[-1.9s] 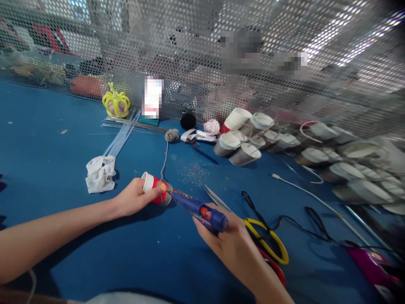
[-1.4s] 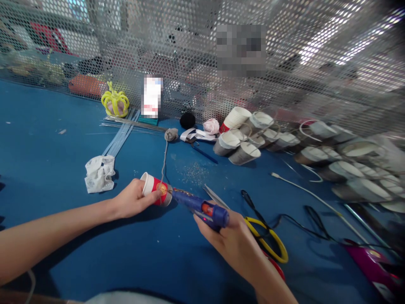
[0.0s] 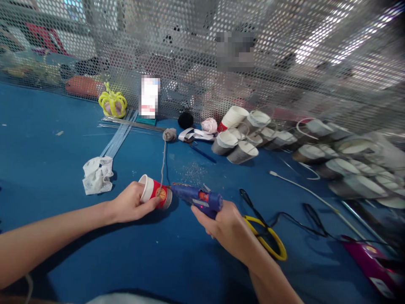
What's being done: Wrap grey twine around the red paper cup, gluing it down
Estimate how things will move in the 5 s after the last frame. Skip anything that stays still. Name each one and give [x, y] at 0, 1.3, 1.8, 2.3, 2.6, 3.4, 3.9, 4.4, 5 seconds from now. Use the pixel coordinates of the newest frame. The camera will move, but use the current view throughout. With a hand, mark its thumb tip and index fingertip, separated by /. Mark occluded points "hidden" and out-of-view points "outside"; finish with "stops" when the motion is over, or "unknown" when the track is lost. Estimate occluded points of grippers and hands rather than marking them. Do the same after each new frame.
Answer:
blue hot glue gun: [199, 198] [196, 217] [196, 218] [198, 217] [198, 216] [202, 209] [234, 174] [221, 172] [223, 176]
left hand: [159, 198]/[149, 207] [163, 185]/[163, 196] [162, 186]/[162, 197] [163, 187]/[166, 196] [163, 187]/[165, 196] [164, 187]/[167, 195] [162, 192]/[153, 203] [162, 199]/[150, 211] [163, 199]/[157, 211]
right hand: [197, 206]/[211, 224] [199, 223]/[202, 232] [199, 225]/[202, 234] [198, 222]/[202, 231] [200, 222]/[204, 231] [200, 220]/[209, 230] [224, 181]/[226, 183] [220, 172]/[228, 180] [167, 180]/[168, 185]

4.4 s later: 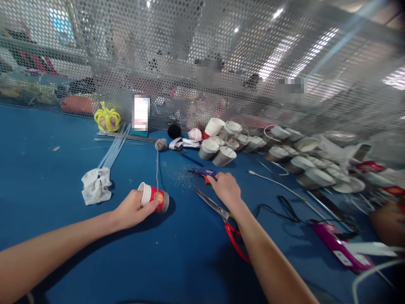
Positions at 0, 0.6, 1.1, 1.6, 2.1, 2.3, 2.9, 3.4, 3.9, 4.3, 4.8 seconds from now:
red paper cup: [154, 198] [156, 201] [154, 203] [157, 207] [157, 208] [157, 208] [157, 209] [157, 209] [156, 208] [153, 206] [150, 194]
left hand: [159, 201]/[149, 213] [159, 201]/[154, 213] [160, 197]/[157, 205] [162, 205]/[154, 216] [161, 210]/[152, 220] [160, 212]/[151, 221] [160, 213]/[149, 223] [158, 216]/[147, 226] [158, 213]/[150, 225] [155, 204]/[151, 214] [155, 185]/[156, 191]
right hand: [206, 174]/[213, 180] [162, 183]/[162, 187] [173, 176]/[173, 183] [171, 178]/[172, 186] [167, 182]/[170, 190] [166, 183]/[168, 192] [167, 184]/[169, 193] [163, 189]/[168, 198] [161, 191]/[167, 199] [161, 190]/[166, 199] [169, 181]/[170, 190]

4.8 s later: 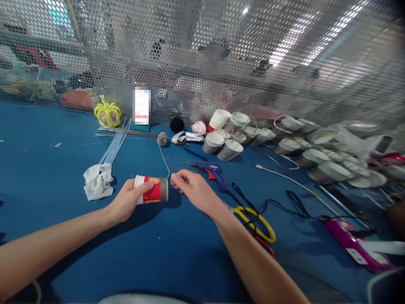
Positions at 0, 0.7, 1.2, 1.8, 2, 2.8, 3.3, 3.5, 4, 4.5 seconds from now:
red paper cup: [152, 190] [157, 193] [157, 195] [159, 204] [157, 199] [154, 191] stops
blue hot glue gun: [211, 171] [211, 171] [211, 171] [211, 171] [207, 168] [205, 180] [196, 198] [195, 198] [194, 204] [193, 205]
left hand: [156, 181]/[158, 186] [163, 196]/[167, 201] [161, 192]/[162, 197] [165, 200]/[158, 212] [162, 196]/[157, 207] [157, 187]/[153, 200] [157, 185]/[160, 197] stops
right hand: [171, 177]/[172, 186] [169, 192]/[175, 198] [176, 193]/[173, 189] [180, 188]/[168, 185] [211, 172]/[208, 169] [198, 193]/[196, 191] [191, 209]/[206, 223] [190, 209]/[200, 217] [191, 215]/[197, 215] [192, 215]/[196, 218]

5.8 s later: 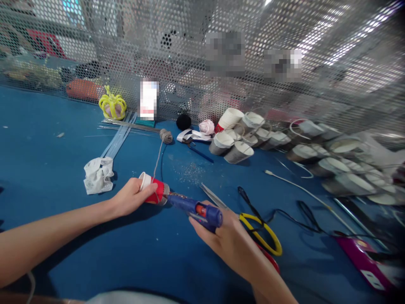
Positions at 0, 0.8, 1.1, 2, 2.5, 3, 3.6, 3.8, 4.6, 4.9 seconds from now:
blue hot glue gun: [196, 210] [198, 203] [200, 203] [198, 200] [199, 200] [199, 200] [199, 204] [199, 205] [197, 210] [208, 193]
right hand: [195, 219]/[199, 222] [195, 215]/[200, 216] [196, 215]/[201, 218] [195, 211]/[201, 223] [195, 207]/[208, 224] [194, 208]/[202, 219] [197, 211]/[196, 218] unknown

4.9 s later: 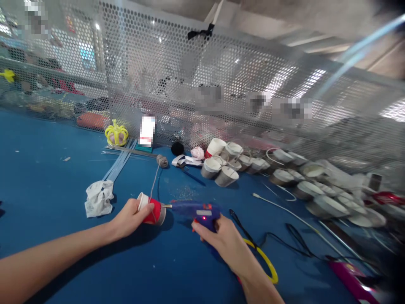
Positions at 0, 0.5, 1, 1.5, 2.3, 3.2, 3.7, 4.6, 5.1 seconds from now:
red paper cup: [152, 210] [152, 209] [152, 211] [155, 218] [154, 212] [157, 220] [157, 221] [155, 223] [149, 208]
blue hot glue gun: [197, 212] [209, 191] [207, 193] [209, 196] stops
left hand: [154, 203]/[148, 219] [153, 202]/[146, 217] [155, 205]/[145, 219] [156, 221]/[153, 234] [157, 208]/[156, 215] [160, 221]/[156, 230] [159, 225]/[154, 238] [157, 229]/[150, 239] [153, 197]/[153, 202]
right hand: [194, 222]/[194, 224] [209, 193]/[212, 203] [212, 195]/[215, 198] [150, 213]/[150, 206] [173, 193]/[175, 194] [172, 192]/[174, 195] [168, 197]/[170, 200] [163, 203]/[163, 207] [164, 206]/[164, 209]

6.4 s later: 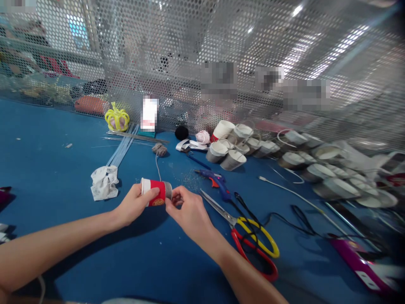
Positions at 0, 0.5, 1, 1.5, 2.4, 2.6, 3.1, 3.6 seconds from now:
red paper cup: [156, 193] [157, 193] [156, 193] [159, 193] [160, 205] [160, 202] [159, 198] [158, 197]
left hand: [160, 188]/[163, 193] [161, 189]/[164, 194] [160, 186]/[163, 190] [162, 187]/[166, 192] [168, 202]/[160, 213] [168, 200]/[163, 210] [165, 197]/[164, 203] [164, 198]/[159, 205]
right hand: [169, 200]/[171, 201] [168, 199]/[171, 201] [167, 202]/[169, 200] [173, 199]/[179, 203] [174, 202]/[156, 195] [187, 187]/[178, 183] [217, 178]/[217, 175] [209, 186]/[207, 187]

